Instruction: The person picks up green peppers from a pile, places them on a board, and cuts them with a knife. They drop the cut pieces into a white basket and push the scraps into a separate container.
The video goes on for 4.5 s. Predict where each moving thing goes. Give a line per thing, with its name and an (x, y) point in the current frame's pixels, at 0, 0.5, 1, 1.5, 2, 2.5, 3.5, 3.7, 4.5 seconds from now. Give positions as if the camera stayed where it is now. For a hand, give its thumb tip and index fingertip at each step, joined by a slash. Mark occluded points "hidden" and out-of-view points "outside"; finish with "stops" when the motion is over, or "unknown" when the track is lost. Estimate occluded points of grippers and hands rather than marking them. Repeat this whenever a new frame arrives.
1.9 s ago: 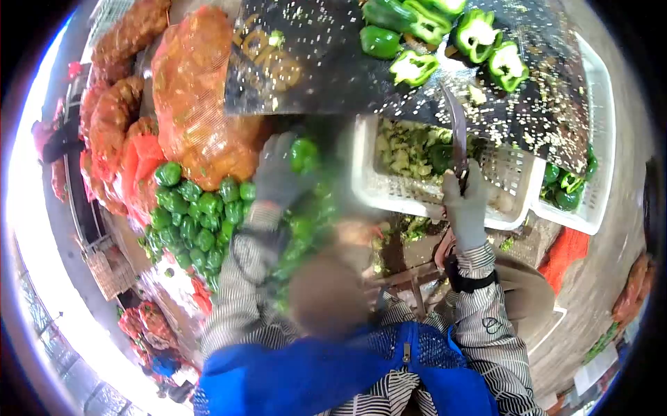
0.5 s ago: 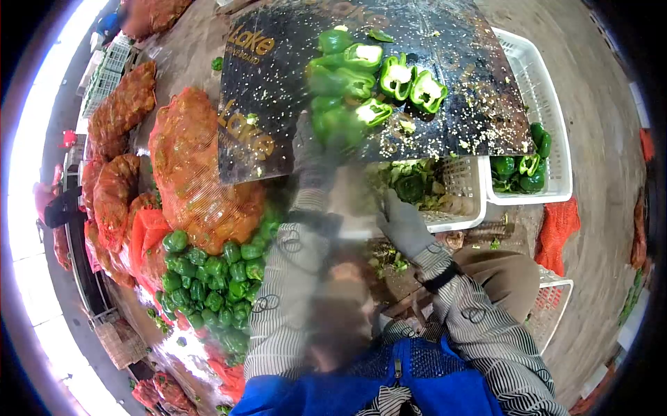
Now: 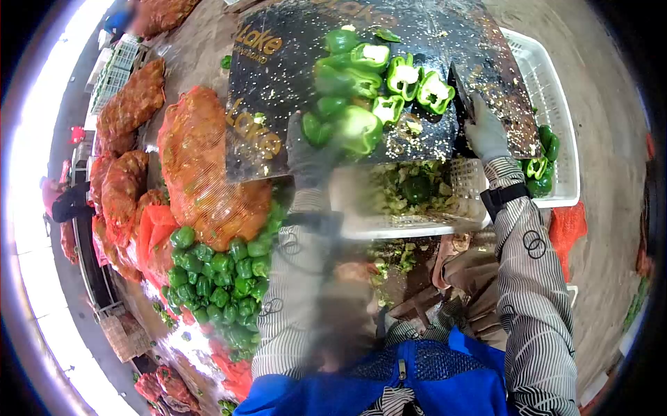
knife with brown handle: (463, 96) (405, 165) (414, 211) (488, 98) (472, 102) stops
green pepper: (317, 129) (382, 179) (426, 205) (397, 193) (367, 202) (373, 227) (445, 176) (520, 147) hidden
large green pepper half: (359, 132) (359, 132) (359, 132) (359, 132) (359, 132) (359, 132) (359, 132) (360, 127) (423, 150)
left hand: (341, 133)/(296, 111) (409, 192)/(383, 134) (439, 235)/(432, 181) (422, 214)/(394, 157) (327, 181)/(386, 165) (402, 242)/(378, 182) (460, 175)/(442, 139) (450, 153)/(436, 120) (404, 147)/(392, 137)
right hand: (469, 117)/(476, 95) (463, 190)/(441, 152) (475, 227)/(457, 197) (501, 122)/(498, 94) (402, 237)/(383, 193) (386, 249)/(376, 212) (457, 192)/(451, 163) (536, 146)/(534, 123) (463, 187)/(460, 127)

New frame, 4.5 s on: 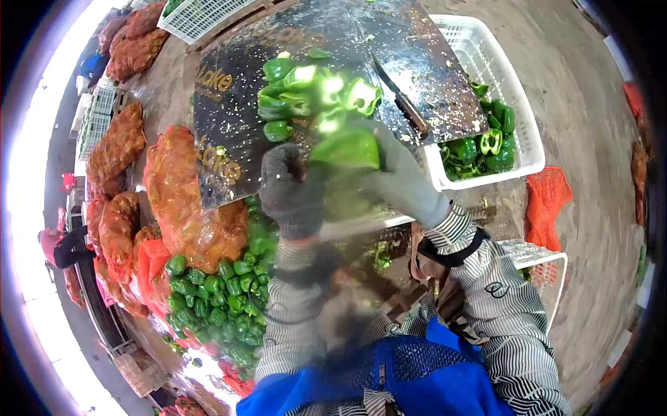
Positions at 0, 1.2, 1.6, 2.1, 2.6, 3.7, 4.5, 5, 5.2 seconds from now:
large green pepper half: (346, 152) (315, 175) (328, 189) (326, 178) (346, 165) (493, 77) hidden hidden hidden
small green pepper half: (330, 121) (330, 121) (330, 121) (330, 121) (330, 121) (330, 121) (351, 163) stops
left hand: (312, 154)/(297, 149) (320, 201)/(308, 168) (316, 193)/(324, 175) (350, 209)/(342, 179) (367, 202)/(362, 170) (352, 171)/(347, 149) (374, 174)/(376, 162) (369, 175)/(364, 154) (362, 173)/(359, 160)
right hand: (362, 176)/(349, 125) (317, 210)/(299, 156) (328, 213)/(302, 164) (326, 200)/(314, 166) (355, 175)/(335, 150) (506, 60)/(519, 39) (352, 131)/(348, 135) (331, 136)/(325, 138) (339, 131)/(336, 132)

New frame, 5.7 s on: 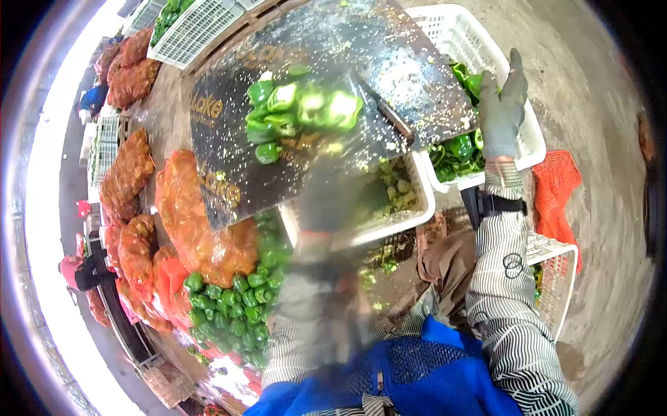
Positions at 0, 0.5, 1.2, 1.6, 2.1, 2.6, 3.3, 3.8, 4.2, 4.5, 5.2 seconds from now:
green pepper half with white core: (343, 110) (343, 118) (296, 170) (290, 188) (329, 151) (436, 74) hidden hidden hidden hidden hidden
green pepper half with white core: (312, 105) (312, 105) (312, 105) (312, 105) (312, 105) (312, 105) (327, 154) (293, 171) (282, 188) (288, 191) (369, 126)
left hand: (348, 184)/(348, 154) (353, 144)/(346, 124) (277, 187)/(293, 168) (308, 205)/(292, 179) (323, 190)/(324, 171) (348, 176)/(348, 158) (325, 174)/(319, 160) (298, 201)/(286, 181) (285, 199)/(277, 184) (283, 189)/(284, 182) (341, 192)/(341, 170)
right hand: (483, 70)/(500, 54) (402, 116)/(403, 88) (322, 176)/(299, 150) (312, 206)/(288, 172) (347, 163)/(329, 133) (434, 94)/(439, 70) (357, 152)/(350, 125) (309, 193)/(289, 156) (305, 205)/(279, 171) (312, 203)/(283, 173) (382, 135)/(375, 101)

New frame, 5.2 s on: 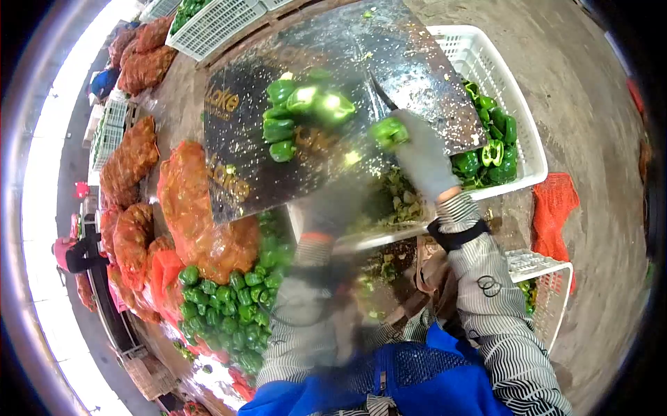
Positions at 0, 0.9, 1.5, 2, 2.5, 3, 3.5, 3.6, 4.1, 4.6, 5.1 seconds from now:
long green pepper half: (335, 107) (358, 141) (309, 165) (312, 181) (318, 188) (445, 77) hidden hidden hidden hidden hidden
small dark green pepper piece: (282, 151) (282, 151) (282, 151) (282, 151) (282, 151) (282, 151) (299, 148) (311, 150) (311, 181) (313, 204) (324, 207)
left hand: (356, 194)/(358, 173) (360, 162)/(343, 135) (293, 194)/(305, 173) (276, 187)/(296, 173) (277, 184)/(302, 172) (337, 204)/(336, 189) (305, 145)/(289, 138) (317, 152)/(306, 134) (304, 185)/(305, 165) (296, 186)/(304, 166) (311, 189)/(313, 179)
right hand: (402, 142)/(398, 110) (377, 158)/(367, 123) (323, 185)/(308, 144) (320, 198)/(301, 162) (329, 198)/(313, 164) (453, 97)/(467, 80) (395, 134)/(389, 114) (376, 150)/(366, 130) (319, 206)/(308, 171) (312, 216)/(303, 192) (313, 223)/(311, 197)

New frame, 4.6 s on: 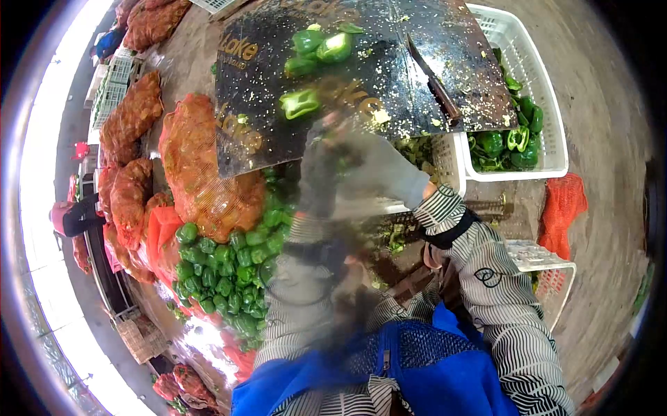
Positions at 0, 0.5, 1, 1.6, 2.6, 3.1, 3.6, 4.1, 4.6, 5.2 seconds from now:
small dark green pepper piece: (342, 158) (354, 163) (364, 137) hidden hidden hidden hidden hidden hidden hidden
oblong green pepper half: (300, 103) (300, 103) (300, 103) (320, 107) (321, 149) (342, 133) (380, 122) (534, 66) hidden hidden
green pepper half with pale core: (335, 48) (335, 48) (335, 48) (335, 48) (335, 48) (335, 48) (335, 48) (335, 48) (377, 83) (372, 216)
left hand: (330, 133)/(337, 114) (344, 140)/(347, 130) (360, 129)/(361, 124) (315, 105)/(300, 98) (323, 138)/(328, 132) (346, 143)/(346, 133) (384, 149)/(381, 140) (367, 84)/(355, 63) (390, 97)/(367, 81) (370, 239)/(358, 218)
right hand: (341, 171)/(332, 143) (342, 178)/(340, 151) (375, 153)/(372, 133) (454, 103)/(452, 75) (334, 153)/(332, 120) (373, 144)/(359, 108) (412, 126)/(397, 98) (505, 80)/(515, 64) (435, 105)/(435, 70) (367, 279)/(364, 223)

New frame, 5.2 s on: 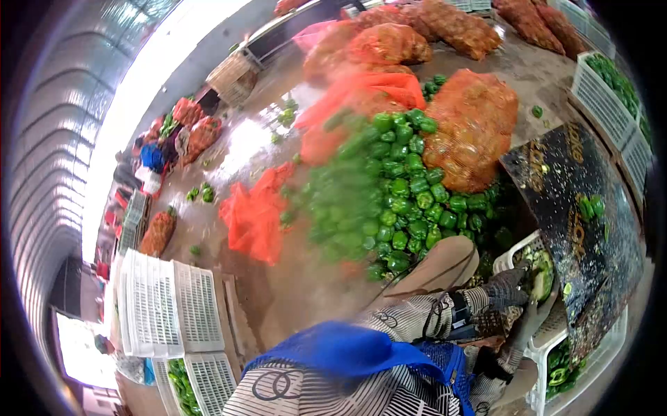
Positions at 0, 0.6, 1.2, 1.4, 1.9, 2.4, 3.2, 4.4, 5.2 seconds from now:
green pepper half with pale core: (542, 279) (536, 274) (574, 285) (573, 290) (559, 282) (558, 277) (560, 314) hidden hidden
narrow green pepper piece: (586, 208) (586, 208) (586, 208) (586, 208) (586, 208) (586, 208) (586, 208) (577, 230) (566, 238)
left hand: (528, 283)/(532, 271) (534, 291)/(538, 284) (565, 318)/(587, 309) (572, 302)/(583, 292) (559, 280)/(563, 279) (551, 298)/(550, 295) (551, 275)/(555, 256) (577, 230)/(585, 213) (577, 216)/(576, 238)
right hand: (537, 289)/(556, 275) (521, 292)/(544, 265) (570, 304)/(591, 282) (563, 301)/(582, 284) (549, 302)/(576, 279) (537, 298)/(561, 278) (547, 327)/(564, 323) (585, 281)/(595, 275) (564, 262)/(571, 242)

